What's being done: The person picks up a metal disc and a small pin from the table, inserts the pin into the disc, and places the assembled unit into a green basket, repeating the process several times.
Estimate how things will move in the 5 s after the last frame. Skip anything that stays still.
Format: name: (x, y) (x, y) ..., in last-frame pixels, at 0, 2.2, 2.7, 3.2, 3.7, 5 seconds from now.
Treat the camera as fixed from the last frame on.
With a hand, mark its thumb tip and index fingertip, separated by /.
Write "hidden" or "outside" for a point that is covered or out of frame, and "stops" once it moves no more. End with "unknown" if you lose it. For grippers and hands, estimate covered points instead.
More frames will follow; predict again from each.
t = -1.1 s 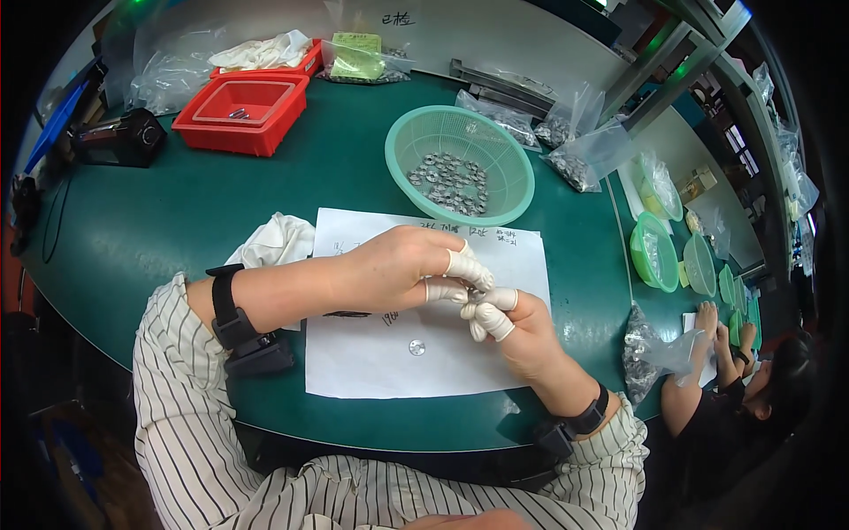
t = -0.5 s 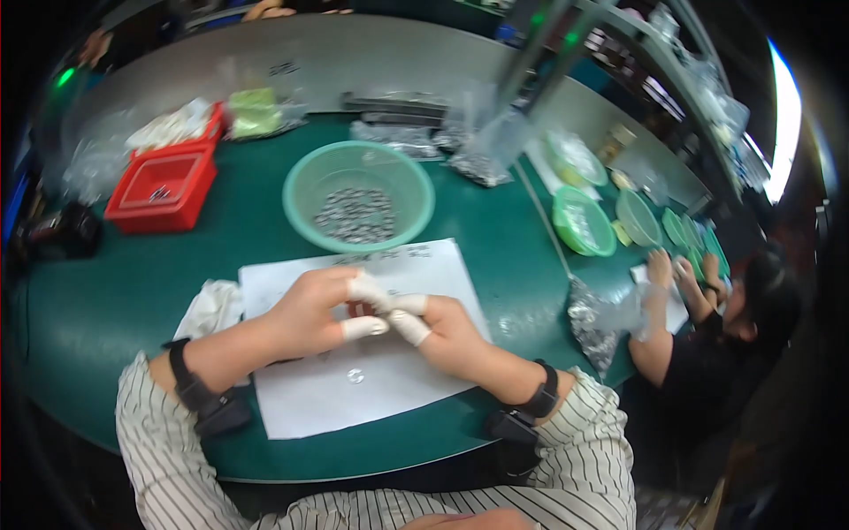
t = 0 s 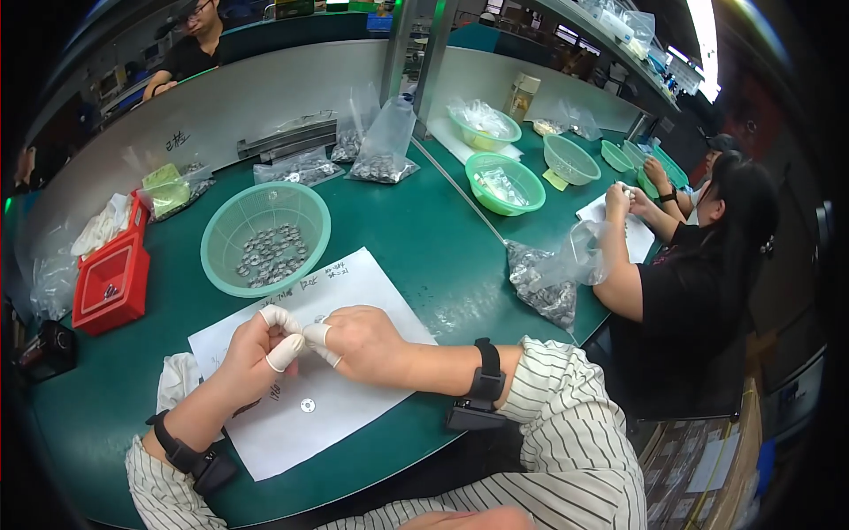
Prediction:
small metal pin: hidden hidden (286, 326) hidden hidden (326, 329)
small metal disc: hidden (287, 332) (433, 286) (586, 234) hidden hidden
small metal disc: (308, 404) (308, 404) (308, 404) hidden hidden (327, 387)
left hand: (301, 347)/(296, 334) (279, 319)/(285, 316) (316, 291)/(321, 287) (587, 238)/(578, 228) (492, 258)/(494, 239) (330, 394)/(326, 382)
right hand: (319, 345)/(307, 334) (310, 343)/(303, 343) (297, 338)/(294, 341) (388, 398)/(337, 353) (288, 355)/(268, 326) (322, 329)/(306, 312)

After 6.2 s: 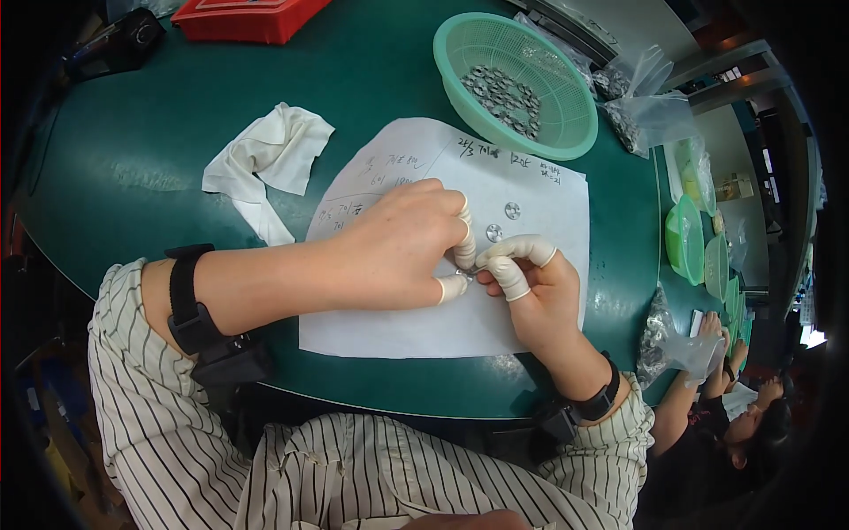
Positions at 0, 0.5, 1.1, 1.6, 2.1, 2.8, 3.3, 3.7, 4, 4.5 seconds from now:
small metal pin: (476, 269) (474, 274) (472, 279) (482, 274) (493, 268) (470, 273) (487, 261) (503, 250) hidden hidden
small metal disc: (466, 274) (464, 278) (467, 280) (462, 277) (468, 279) (465, 282) (480, 271) (494, 260) (505, 273) (501, 291)
left hand: (452, 281)/(449, 262) (445, 268)/(452, 260) (447, 271)/(451, 263) (445, 271)/(453, 260) (453, 284)/(452, 263) (449, 289)/(440, 268) (451, 285)/(440, 257) (486, 289)/(494, 247) (489, 285)/(510, 258) (476, 299)/(504, 272)
right hand: (492, 260)/(491, 253) (474, 270)/(479, 267) (489, 268)/(490, 267) (465, 284)/(472, 281) (497, 266)/(501, 263) (476, 263)/(480, 260) (466, 271)/(472, 268) (521, 239)/(511, 236) (518, 254)/(503, 261) (505, 272)/(487, 279)

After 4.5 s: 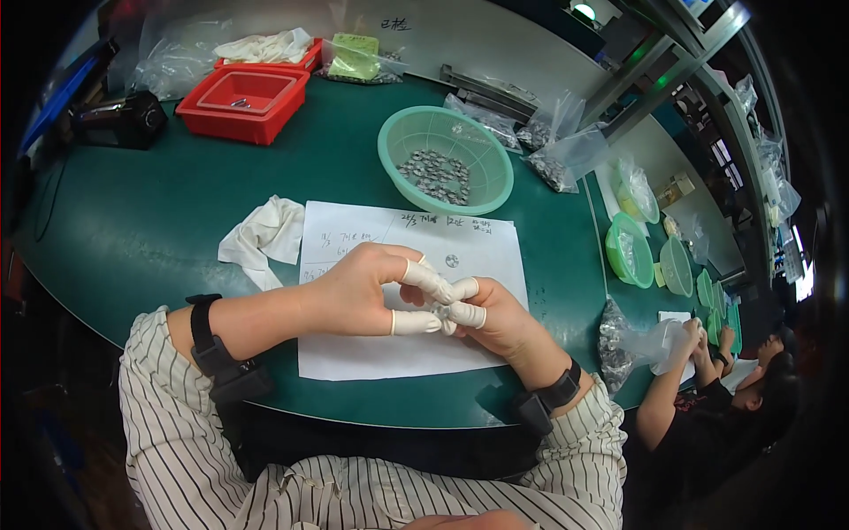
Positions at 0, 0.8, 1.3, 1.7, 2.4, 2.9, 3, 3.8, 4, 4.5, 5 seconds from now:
small metal pin: hidden hidden (420, 286) (415, 277) (404, 260) hidden hidden hidden hidden hidden hidden
small metal disc: (440, 313) (420, 307) (417, 284) (416, 286) hidden hidden hidden hidden hidden hidden hidden
left hand: (427, 325)/(444, 301) (408, 311)/(422, 301) (409, 295)/(420, 274) (407, 298)/(421, 269) (391, 236)/(387, 247) (661, 343)/(668, 335) (684, 342)/(689, 335) (515, 216)/(512, 206) (429, 259)/(425, 244) (426, 281)/(432, 269) (430, 281)/(434, 275)
right hand: (449, 304)/(437, 313) (443, 313)/(428, 328) (427, 297)/(414, 289) (418, 304)/(408, 296) (413, 278)/(408, 269) (396, 260)/(386, 243) (406, 283)/(408, 236) (447, 241)/(438, 237) (462, 233)/(452, 230) (459, 255)/(450, 238) (459, 266)/(454, 257)

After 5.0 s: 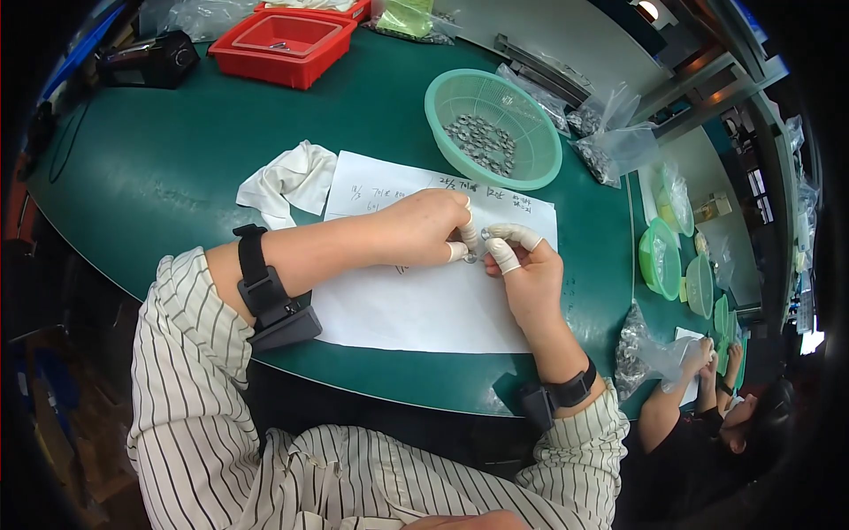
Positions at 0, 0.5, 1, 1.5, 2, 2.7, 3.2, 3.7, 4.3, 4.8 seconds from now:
small metal pin: hidden hidden (483, 249) hidden hidden hidden (501, 230) hidden hidden hidden
left hand: (460, 252)/(464, 246) (459, 250)/(463, 245) (460, 248)/(464, 243) (457, 246)/(462, 241) (462, 244)/(466, 236) (457, 239)/(470, 228) (465, 262)/(466, 245) (470, 238)/(472, 223) (493, 155)/(495, 141) (426, 137)/(424, 77)
right hand: (492, 241)/(488, 230) (488, 244)/(487, 242) (493, 241)/(493, 241) (477, 251)/(479, 247) (480, 239)/(479, 234) (472, 240)/(473, 240) (518, 215)/(513, 218) (508, 205)/(505, 206) (515, 200)/(506, 202) (484, 197)/(479, 195)

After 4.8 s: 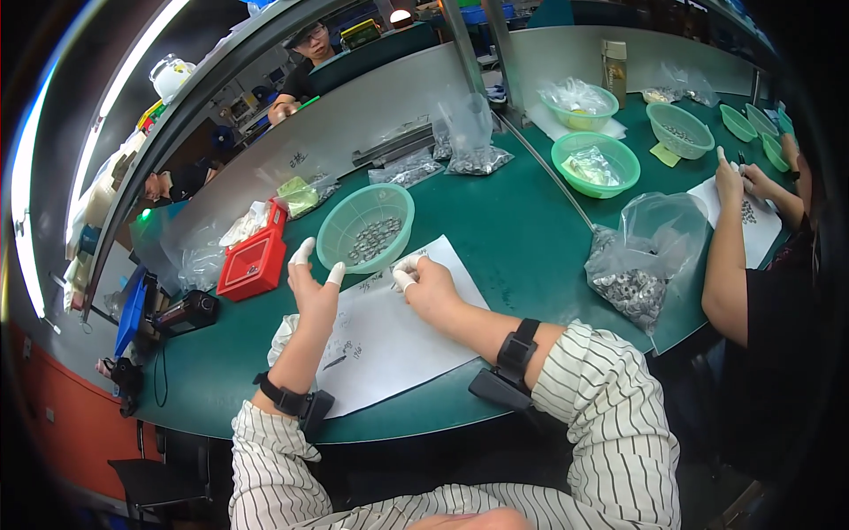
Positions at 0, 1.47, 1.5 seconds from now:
left hand: (341, 269)/(310, 241) (339, 277)/(341, 260) (338, 277)/(340, 261)

